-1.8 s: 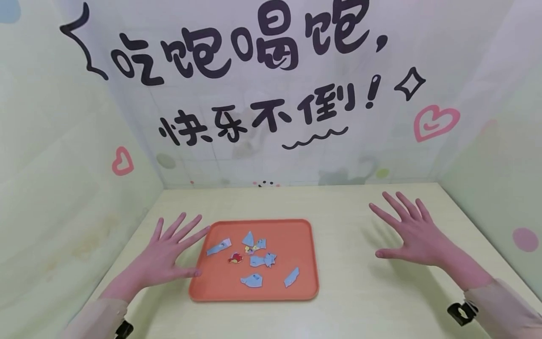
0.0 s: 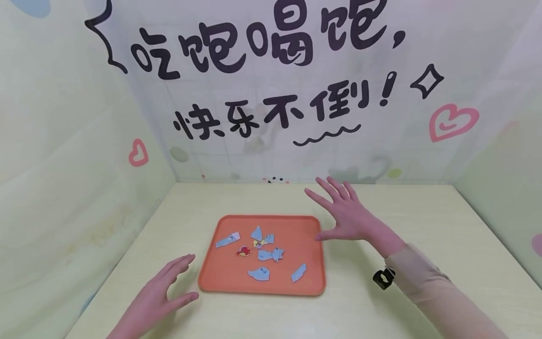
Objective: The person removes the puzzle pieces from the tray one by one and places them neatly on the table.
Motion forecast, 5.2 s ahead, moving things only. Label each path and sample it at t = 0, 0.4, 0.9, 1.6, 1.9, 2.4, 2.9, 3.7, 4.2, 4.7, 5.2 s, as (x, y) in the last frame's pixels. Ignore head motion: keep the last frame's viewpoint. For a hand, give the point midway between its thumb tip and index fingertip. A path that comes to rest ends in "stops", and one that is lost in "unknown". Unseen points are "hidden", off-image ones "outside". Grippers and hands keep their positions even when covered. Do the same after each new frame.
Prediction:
light blue triangular puzzle piece: (257, 234) (257, 234) (257, 234) (257, 234) (257, 234) (257, 234) (258, 236) (259, 239) (262, 237) (262, 239) (273, 231)
right hand: (302, 214) (287, 213) (266, 213) (246, 220) (245, 225) (248, 229) (249, 234) (249, 235) (251, 238) (253, 238) (263, 230)

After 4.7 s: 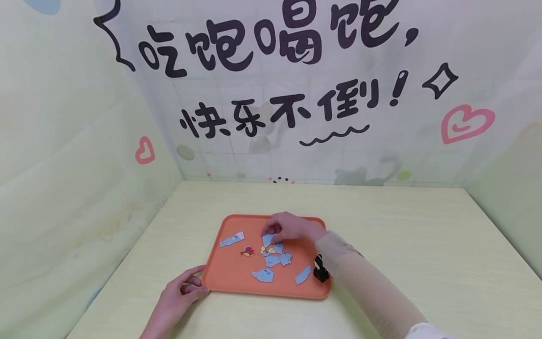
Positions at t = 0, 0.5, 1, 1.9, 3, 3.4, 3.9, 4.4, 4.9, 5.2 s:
light blue triangular puzzle piece: (267, 240) (278, 232) (301, 219) (332, 211) (334, 214) stops
right hand: (258, 238) (268, 231) (290, 218) (323, 210) (325, 212) (325, 212) (326, 213) (324, 213) (312, 210) (304, 215)

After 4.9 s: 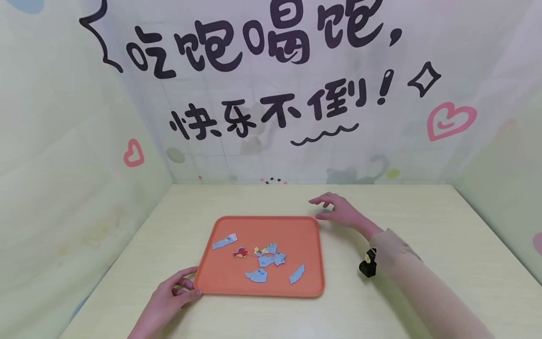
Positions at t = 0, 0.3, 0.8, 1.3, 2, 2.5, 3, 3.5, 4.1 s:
light blue narrow strip puzzle piece: (296, 274) (296, 274) (296, 274) (296, 274) (296, 275) (298, 275) (301, 264) (307, 244) (328, 212)
right hand: (304, 209) (296, 214) (285, 238) (281, 264) (285, 275) (288, 275) (292, 266) (298, 245) (317, 214)

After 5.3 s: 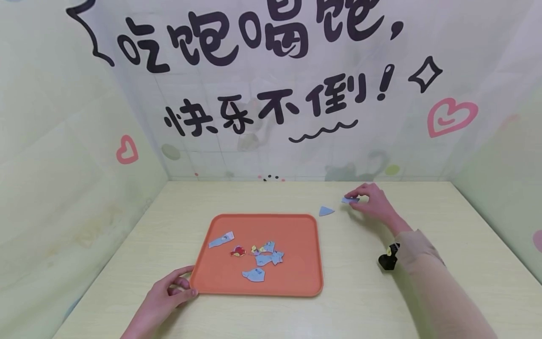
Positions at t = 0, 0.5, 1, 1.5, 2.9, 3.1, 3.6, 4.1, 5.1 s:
light blue narrow strip puzzle piece: (349, 201) (347, 206) (347, 210) stops
right hand: (339, 200) (336, 206) (336, 209) (336, 210) (336, 212) (335, 211) (319, 202) (293, 209) (267, 248)

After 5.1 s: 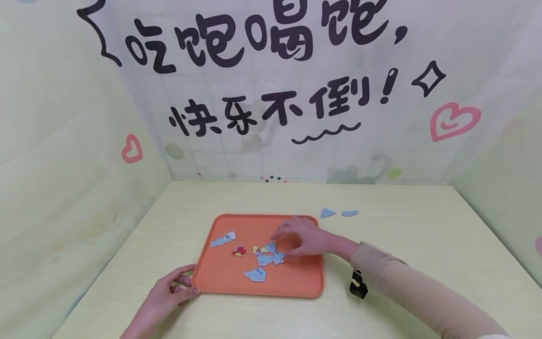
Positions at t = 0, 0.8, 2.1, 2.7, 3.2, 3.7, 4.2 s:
light blue jagged puzzle piece: (279, 258) (279, 260) (323, 218) (353, 202) (367, 197) (372, 201) (372, 208)
right hand: (270, 248) (268, 260) (310, 220) (342, 202) (356, 195) (361, 200) (361, 206)

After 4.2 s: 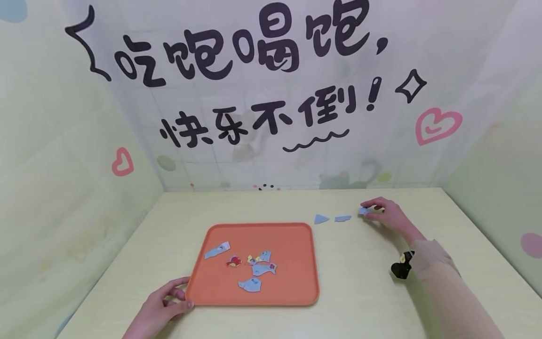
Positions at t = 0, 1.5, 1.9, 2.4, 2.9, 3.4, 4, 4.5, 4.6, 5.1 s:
right hand: (353, 210) (353, 219) (353, 219) (353, 219) (352, 220) (352, 219) (352, 219) (335, 210) (327, 209) (287, 220)

